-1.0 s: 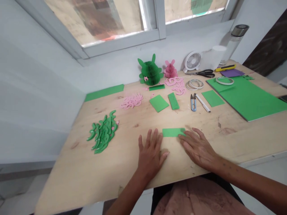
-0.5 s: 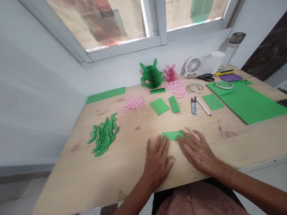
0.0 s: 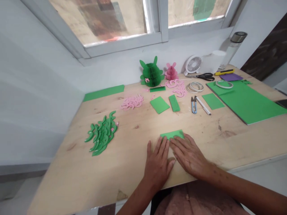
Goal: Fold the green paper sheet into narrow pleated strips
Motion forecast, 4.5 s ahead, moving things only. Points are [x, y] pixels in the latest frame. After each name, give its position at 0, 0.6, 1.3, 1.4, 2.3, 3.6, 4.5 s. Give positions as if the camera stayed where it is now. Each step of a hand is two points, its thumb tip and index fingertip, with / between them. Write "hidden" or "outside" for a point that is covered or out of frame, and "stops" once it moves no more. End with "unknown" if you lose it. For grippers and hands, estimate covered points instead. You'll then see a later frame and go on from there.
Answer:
folded green paper strip: [172, 136] [170, 130] [170, 131] stops
left hand: [173, 159]/[170, 143] [171, 152]/[169, 138] [171, 151]/[169, 138] [171, 151]/[169, 138] [174, 152]/[167, 137] [169, 151]/[166, 137] [168, 152]/[166, 137]
right hand: [175, 154]/[169, 146] [173, 143]/[167, 137] [187, 142]/[178, 135] [188, 141]/[178, 134] [183, 142]/[173, 134] [174, 145]/[171, 136] [173, 147]/[170, 131]

